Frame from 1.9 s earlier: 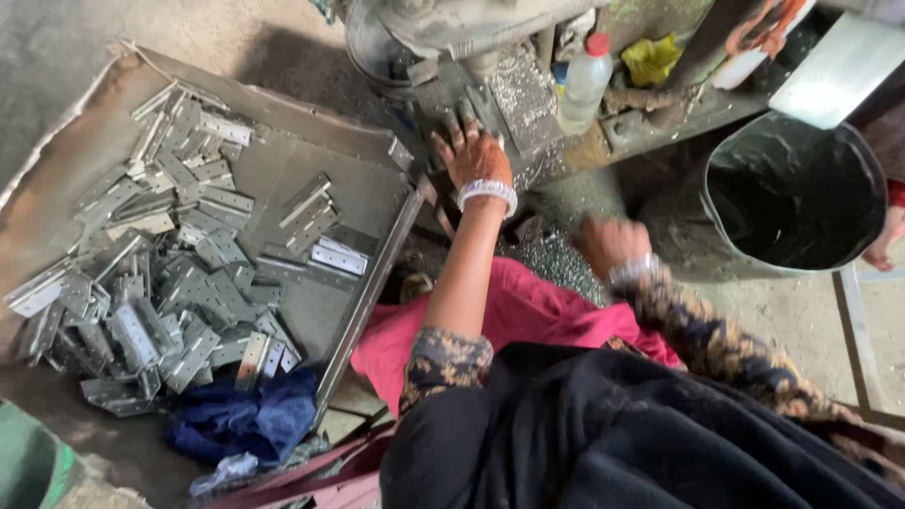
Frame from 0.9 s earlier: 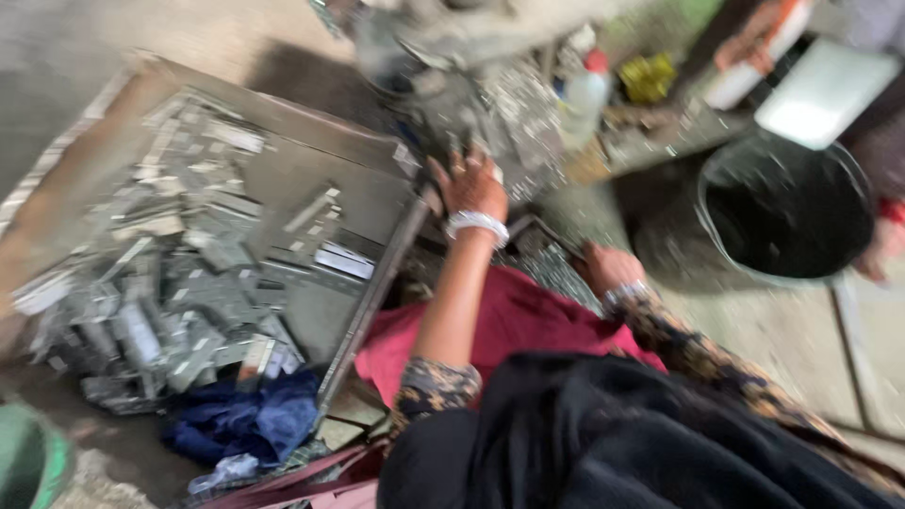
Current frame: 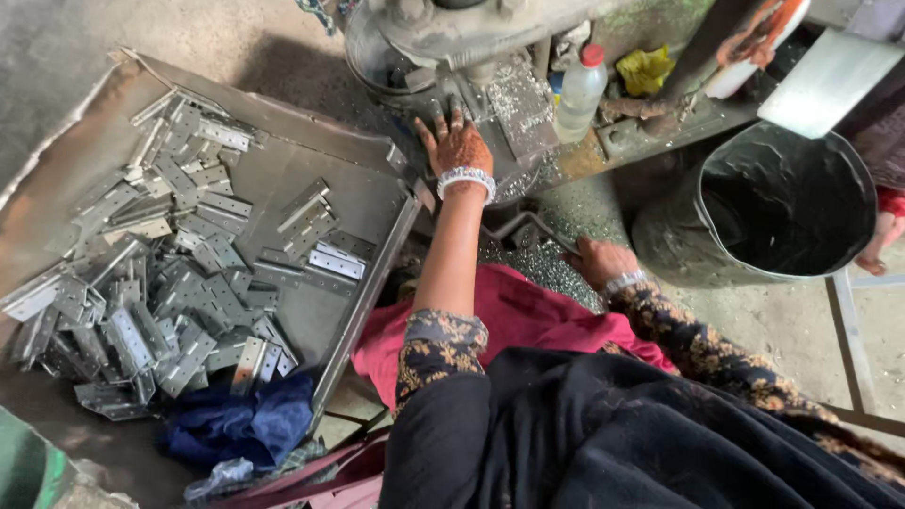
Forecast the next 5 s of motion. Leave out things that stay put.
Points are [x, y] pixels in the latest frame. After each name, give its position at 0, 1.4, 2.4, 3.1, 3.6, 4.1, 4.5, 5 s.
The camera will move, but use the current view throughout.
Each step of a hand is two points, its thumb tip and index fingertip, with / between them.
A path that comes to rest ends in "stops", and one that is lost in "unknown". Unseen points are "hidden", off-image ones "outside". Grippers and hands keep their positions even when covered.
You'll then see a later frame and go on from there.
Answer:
bent metal press lever: [556, 238] [554, 234] [552, 216] [541, 186] [544, 185] [540, 195] [544, 206] [556, 230]
steel hinge: [450, 105] [471, 130] [459, 107] hidden hidden hidden hidden hidden
steel hinge: [312, 230] [312, 230] [312, 230] [324, 223] [316, 232] [460, 139] [474, 128] [476, 133]
left hand: [475, 135]/[467, 121] [504, 156]/[481, 145] [487, 139]/[479, 127] [373, 202]/[341, 189] [329, 216]/[327, 218] [500, 160]/[483, 150] [510, 143]/[482, 134] [512, 161]/[485, 148]
right hand: [563, 255]/[581, 249] [573, 256]/[590, 243] [569, 247]/[590, 238] [567, 196]/[579, 174] [575, 188]/[584, 177] [572, 214]/[575, 195] [577, 229]/[580, 207] [565, 251]/[582, 241]

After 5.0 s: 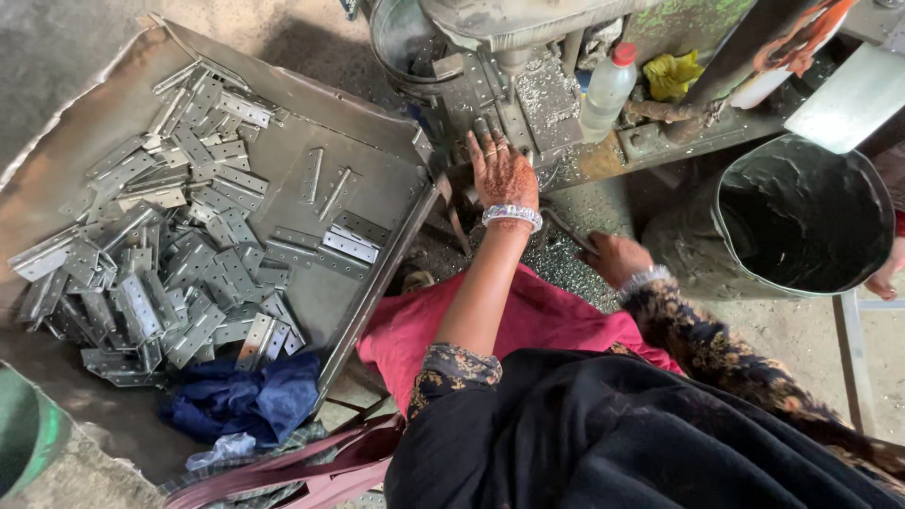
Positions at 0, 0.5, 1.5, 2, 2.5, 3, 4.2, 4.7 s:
bent metal press lever: [567, 230] [567, 230] [561, 215] [564, 208] [556, 200] [566, 210] [578, 228] [566, 195]
steel hinge: [496, 127] [490, 117] [482, 113] [504, 112] [492, 117] [487, 111] [480, 110] hidden
left hand: [529, 158]/[503, 143] [519, 142]/[503, 128] [515, 145]/[495, 126] [530, 135]/[527, 140] [529, 138]/[499, 115] [523, 138]/[503, 124] [506, 138]/[493, 118] [314, 174]/[300, 163]
right hand: [575, 252]/[592, 244] [573, 249]/[591, 243] [574, 244]/[587, 220] [573, 227]/[587, 207] [583, 218]/[595, 207] [578, 241]/[603, 233] [584, 248]/[599, 227] [578, 184]/[590, 175]

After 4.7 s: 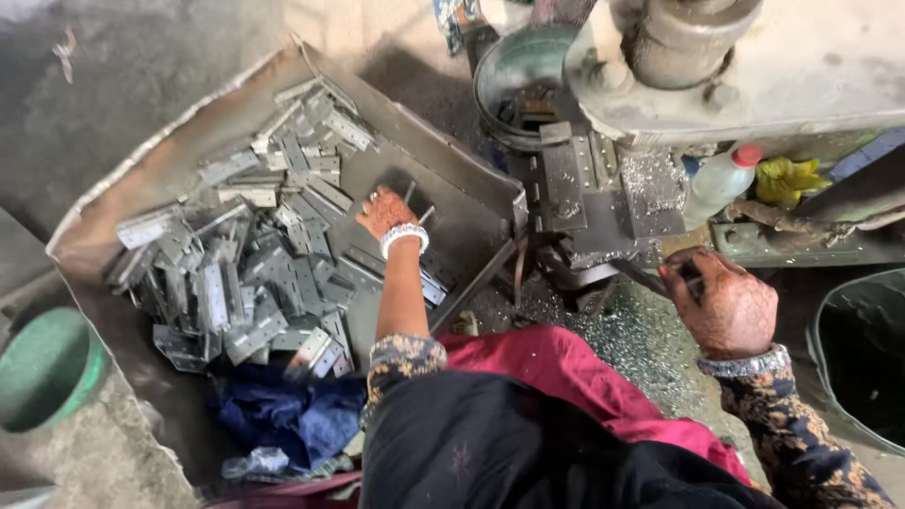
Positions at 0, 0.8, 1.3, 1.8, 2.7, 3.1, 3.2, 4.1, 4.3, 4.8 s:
bent metal press lever: [641, 274] [652, 247] [627, 253] [628, 275] [630, 289] [629, 292] [624, 308] [629, 281] [636, 288] [625, 283]
steel hinge: [403, 197] [543, 289] [585, 194] [601, 214] [577, 187] [572, 172] [572, 172] [588, 235] [609, 181] [585, 193]
left hand: [391, 197]/[380, 184] [546, 294]/[541, 278] [591, 218]/[587, 201] [615, 240]/[591, 228] [598, 215]/[581, 197] [594, 204]/[579, 187] [593, 204]/[580, 186] [582, 248]/[590, 230] [616, 200]/[617, 188] [604, 223]/[584, 209]
right hand: [662, 270]/[676, 263] [556, 317]/[556, 282] [649, 259]/[667, 244] [660, 287]/[671, 288] [640, 325]/[668, 330] [639, 323]/[667, 331] [636, 327]/[662, 334] [647, 276]/[674, 259] [646, 278]/[672, 262] [630, 306]/[658, 297]

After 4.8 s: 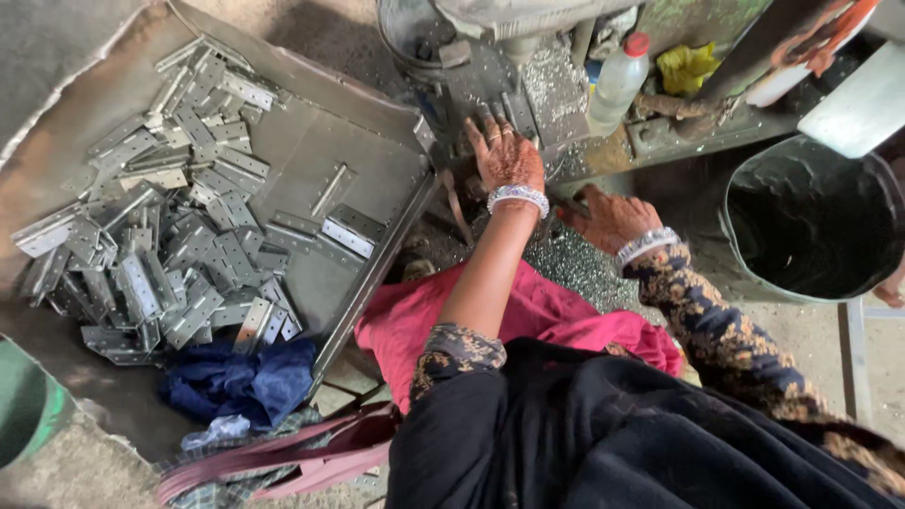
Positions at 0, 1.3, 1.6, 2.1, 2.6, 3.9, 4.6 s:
bent metal press lever: [563, 202] [565, 209] [564, 206] [580, 206] [564, 182] [564, 219] [561, 201]
steel hinge: [501, 116] [488, 94] [486, 94] hidden hidden hidden hidden
steel hinge: [334, 188] [334, 188] [334, 188] [334, 188] [341, 174] [496, 116] [492, 111]
left hand: [531, 146]/[511, 136] [513, 124]/[502, 110] [515, 124]/[507, 111] [480, 150]/[470, 143] [355, 180]/[330, 174] [527, 142]/[507, 126] [519, 141]/[509, 130]
right hand: [568, 222]/[594, 210] [578, 221]/[601, 226] [581, 222]/[601, 221] [600, 208]/[616, 187] [576, 163]/[601, 141] [570, 231]/[597, 229] [579, 208]/[598, 225]

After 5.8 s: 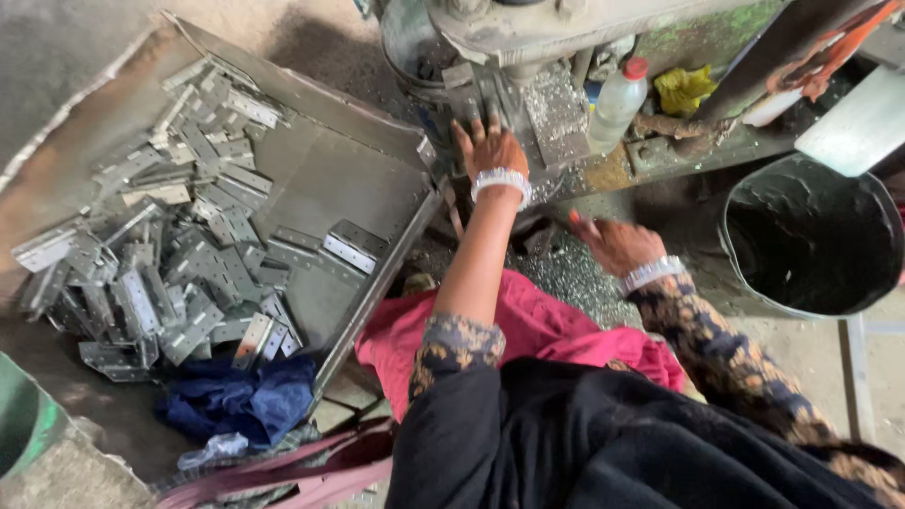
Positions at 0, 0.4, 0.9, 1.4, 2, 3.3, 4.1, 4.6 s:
bent metal press lever: [561, 221] [563, 225] [576, 221] [557, 209] [565, 238] [568, 240] [569, 206] [561, 222]
steel hinge: [485, 110] [483, 111] [514, 116] [497, 130] [495, 124] [488, 109] hidden hidden
shiny steel hinge: hidden hidden hidden hidden hidden hidden [360, 238] [441, 189]
left hand: [511, 145]/[502, 128] [509, 141]/[501, 129] [537, 137]/[530, 127] [532, 157]/[509, 143] [525, 149]/[510, 133] [520, 132]/[510, 120] [355, 215]/[334, 205] [420, 192]/[418, 174]
right hand: [581, 238]/[594, 239] [581, 233]/[598, 229] [581, 185]/[600, 182] [572, 215]/[596, 210] [579, 244]/[600, 263] [583, 250]/[597, 265] [588, 191]/[610, 184] [586, 219]/[603, 210]

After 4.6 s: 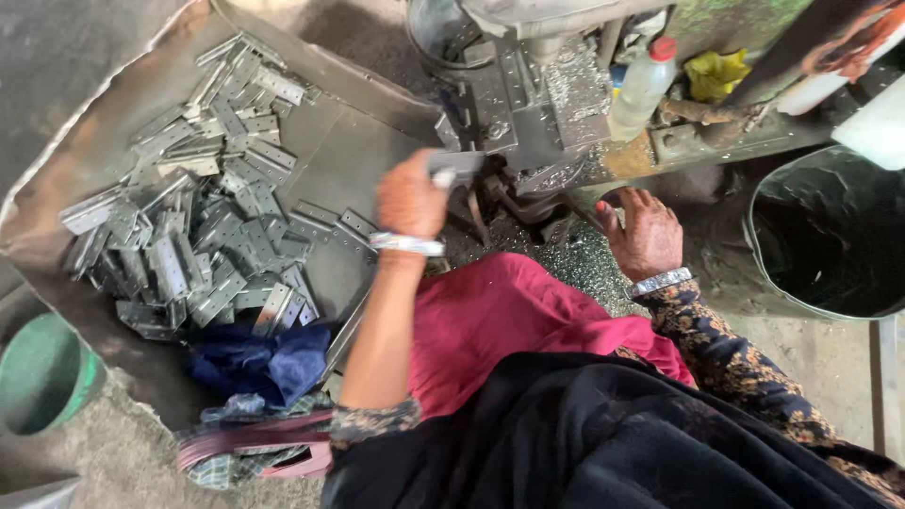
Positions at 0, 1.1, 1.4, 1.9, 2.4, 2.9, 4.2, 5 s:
bent metal press lever: [580, 209] [576, 204] [585, 220] [587, 208] [587, 232] [587, 205] stops
shiny steel hinge: [455, 165] [522, 124] [523, 118] [520, 95] [517, 86] [525, 153] [528, 107] [520, 109]
left hand: [438, 173]/[438, 155] [548, 147]/[533, 137] [552, 147]/[537, 139] [538, 135]/[533, 128] [536, 120]/[530, 103] [537, 168]/[543, 149] [559, 123]/[534, 111] [547, 141]/[536, 127]
right hand: [605, 207]/[623, 198] [593, 220]/[617, 229] [603, 228]/[617, 235] [605, 220]/[629, 245] [605, 227]/[621, 253] [617, 170]/[630, 168] [603, 232]/[626, 243] [599, 228]/[624, 240]

